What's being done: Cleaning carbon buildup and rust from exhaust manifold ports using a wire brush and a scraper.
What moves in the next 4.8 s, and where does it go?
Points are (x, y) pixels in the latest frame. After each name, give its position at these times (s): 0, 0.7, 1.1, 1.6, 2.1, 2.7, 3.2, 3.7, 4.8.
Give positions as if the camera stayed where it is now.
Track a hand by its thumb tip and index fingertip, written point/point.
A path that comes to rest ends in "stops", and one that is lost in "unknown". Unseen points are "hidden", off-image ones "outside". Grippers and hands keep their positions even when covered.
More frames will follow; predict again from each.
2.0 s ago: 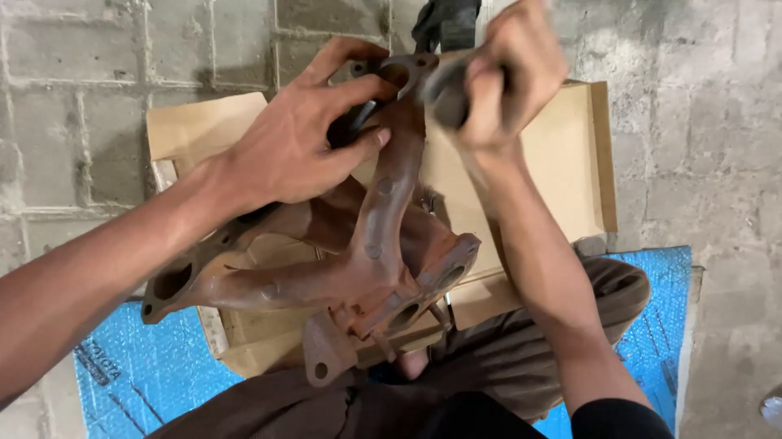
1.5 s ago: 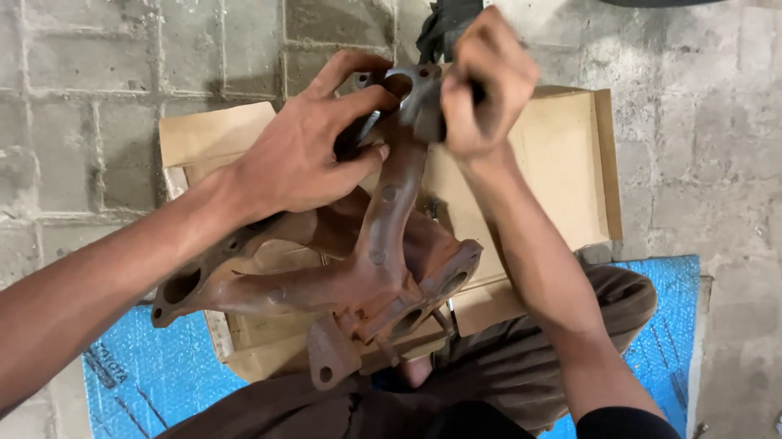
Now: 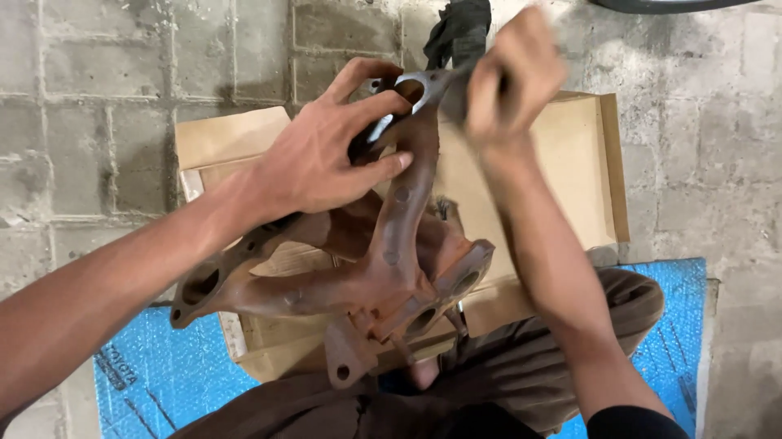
large black-handled wire brush: (470, 90) (457, 105) (466, 102) (481, 100) (469, 99) (479, 93) (463, 119) (465, 110) (487, 92)
left hand: (400, 164)/(405, 116) (400, 163)/(404, 120) (397, 159)/(401, 114) (394, 152)/(398, 114) (396, 154)/(398, 113) (405, 141)/(390, 94) (430, 149)/(454, 104) (429, 150)/(458, 112) (396, 144)/(385, 69)
right hand: (476, 65)/(491, 75) (446, 95)/(460, 98) (458, 88)/(476, 98) (463, 90)/(477, 92) (452, 91)/(474, 94) (504, 58)/(483, 69) (463, 94)/(465, 77) (503, 49)/(457, 48) (534, 38)/(515, 30)

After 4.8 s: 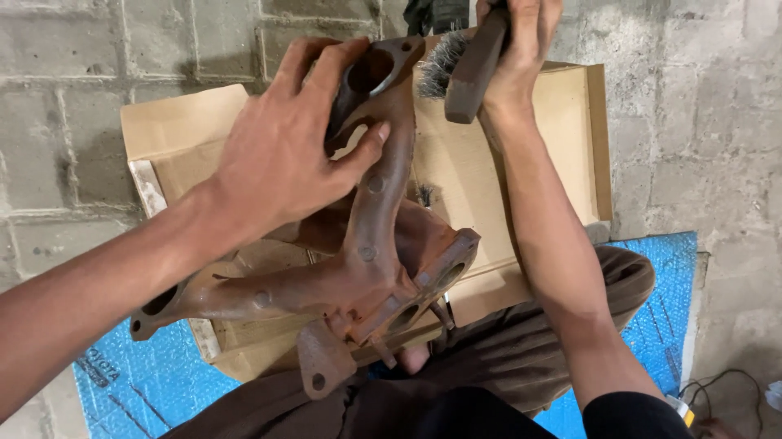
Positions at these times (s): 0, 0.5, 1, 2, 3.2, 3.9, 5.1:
large black-handled wire brush: (477, 61) (480, 65) (482, 59) outside (518, 171) (599, 161) (505, 132)
left hand: (374, 126)/(356, 39) (385, 134)/(355, 38) (406, 167)/(408, 147) (378, 126)/(412, 81) (378, 116)/(342, 47) (380, 117)/(348, 47) (400, 164)/(411, 140)
right hand: outside outside/(486, 4) outside/(496, 0) outside/(499, 9) (522, 206)/(544, 182) (576, 213)/(580, 199) (511, 170)/(511, 167)

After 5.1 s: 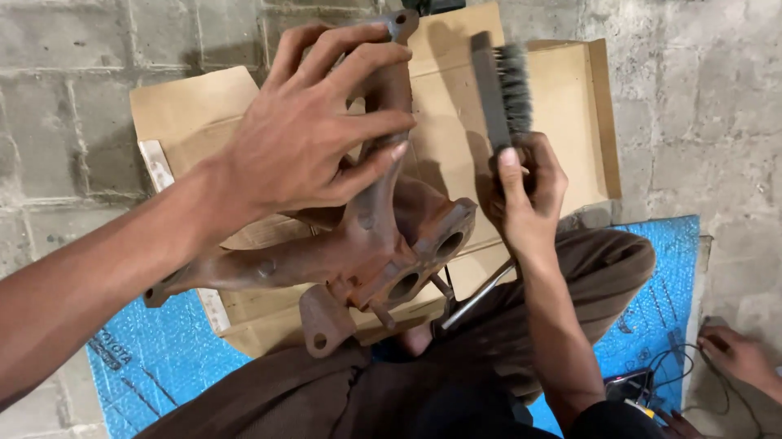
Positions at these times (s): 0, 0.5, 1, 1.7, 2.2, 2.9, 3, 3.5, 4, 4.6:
rusty exhaust manifold: (359, 232) (360, 234) (353, 228) (361, 237) (244, 191) (315, 229) (322, 227) (334, 240) (346, 230) (349, 230)
large black-handled wire brush: (499, 116) (540, 109) (571, 153) (441, 110) (305, 91) (348, 129) (368, 125) (498, 85) (506, 113) (500, 120)
thin metal-handled wire brush: (477, 296) hidden hidden hidden hidden (552, 162) (430, 159) stops
left hand: (395, 143)/(406, 120) (369, 98)/(371, 89) (396, 132)/(400, 92) (459, 153)/(452, 127) (280, 39)/(279, 22) (360, 93)/(368, 85) (381, 100)/(378, 107) (440, 183)/(448, 67) (375, 152)/(325, 28) (354, 127)/(313, 30)
right hand: (505, 152)/(506, 151) (537, 154)/(552, 143) (540, 198)/(546, 187) (451, 206)/(462, 123) (465, 216)/(473, 211) (541, 172)/(552, 176) (541, 160)/(544, 144) (450, 153)/(486, 100) (479, 175)/(487, 163) (478, 180)/(484, 166)

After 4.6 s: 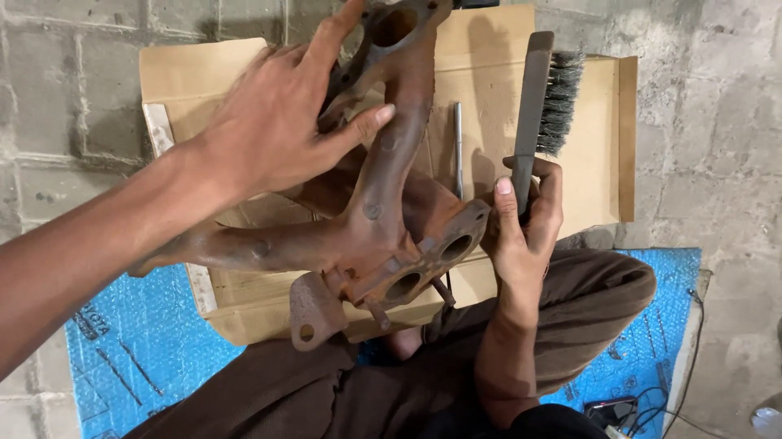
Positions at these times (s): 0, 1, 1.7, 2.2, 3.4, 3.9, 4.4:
rusty exhaust manifold: (362, 217) (359, 186) (352, 161) hidden (362, 179) (359, 183) (354, 185)
large black-handled wire brush: (535, 119) (524, 131) (522, 145) (537, 148) (522, 154) stops
left hand: (381, 107)/outside (345, 115)/(358, 33) (342, 72)/(327, 56) unknown
right hand: (503, 180)/(511, 167) (501, 187)/(508, 174) (510, 202)/(509, 183) (515, 209)/(520, 186) (506, 210)/(518, 197) (506, 212)/(518, 194) (509, 212)/(524, 195)

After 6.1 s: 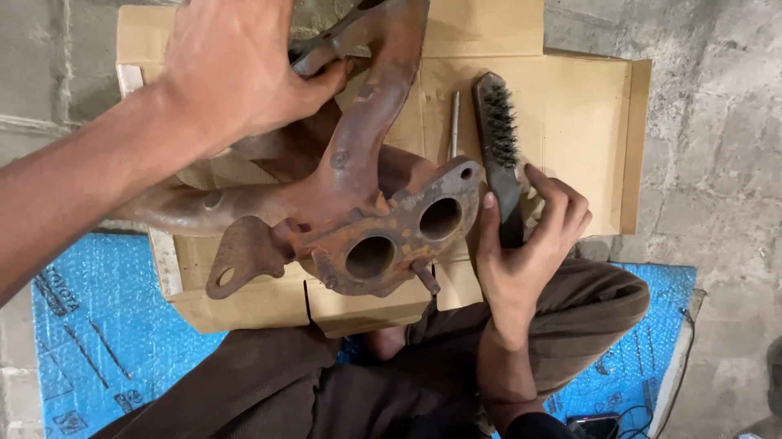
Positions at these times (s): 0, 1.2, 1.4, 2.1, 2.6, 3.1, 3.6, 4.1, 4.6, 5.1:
thin metal-handled wire brush: (455, 132) (606, 194) (549, 260) (478, 300) (472, 302) (490, 292) (489, 291) (481, 298) (493, 289) (494, 284)
left hand: (336, 57)/outside (325, 66)/outside (332, 63)/outside (327, 71)/(291, 52) (324, 68)/(296, 48) (312, 66)/(300, 52) (305, 70)/(303, 52) (312, 69)/(304, 54) (327, 70)/(288, 49) (331, 60)/(301, 49)
right hand: (490, 198)/(528, 170) (567, 208)/(582, 195) (544, 261)/(565, 250) (464, 291)/(478, 287) (473, 288)/(485, 289) (475, 280)/(491, 283) (475, 282)/(490, 286) (468, 291)/(486, 291) (479, 281)/(500, 274) (479, 277)/(499, 269)

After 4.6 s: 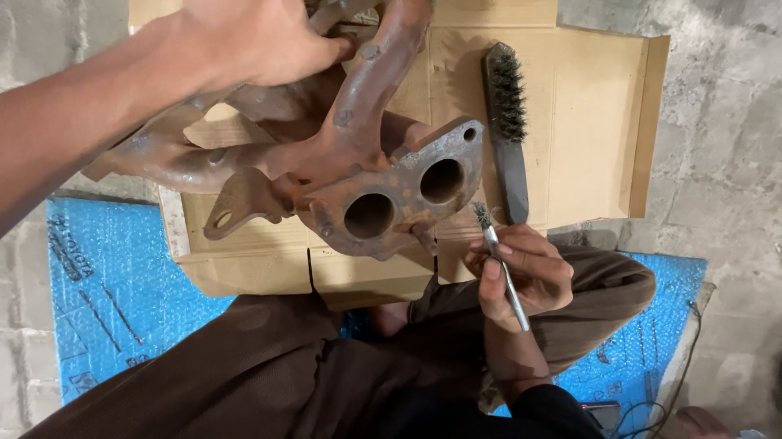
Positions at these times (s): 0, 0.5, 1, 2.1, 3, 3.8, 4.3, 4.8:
thin metal-handled wire brush: (502, 268) (504, 263) (511, 260) (483, 279) (498, 270) (492, 279) (487, 275) (501, 272)
left hand: (342, 43)/(304, 21) (346, 30)/(316, 18) (347, 57)/(320, 36) (346, 41)/(312, 33) (346, 43)/(300, 34) (333, 42)/(280, 42) (342, 45)/(299, 41) (347, 40)/(292, 37)
right hand: (488, 260)/(510, 254) (488, 256)/(510, 249) (493, 257)/(517, 247) (466, 265)/(485, 261) (468, 256)/(495, 246) (464, 260)/(485, 254) (466, 258)/(481, 256) (473, 251)/(488, 251)

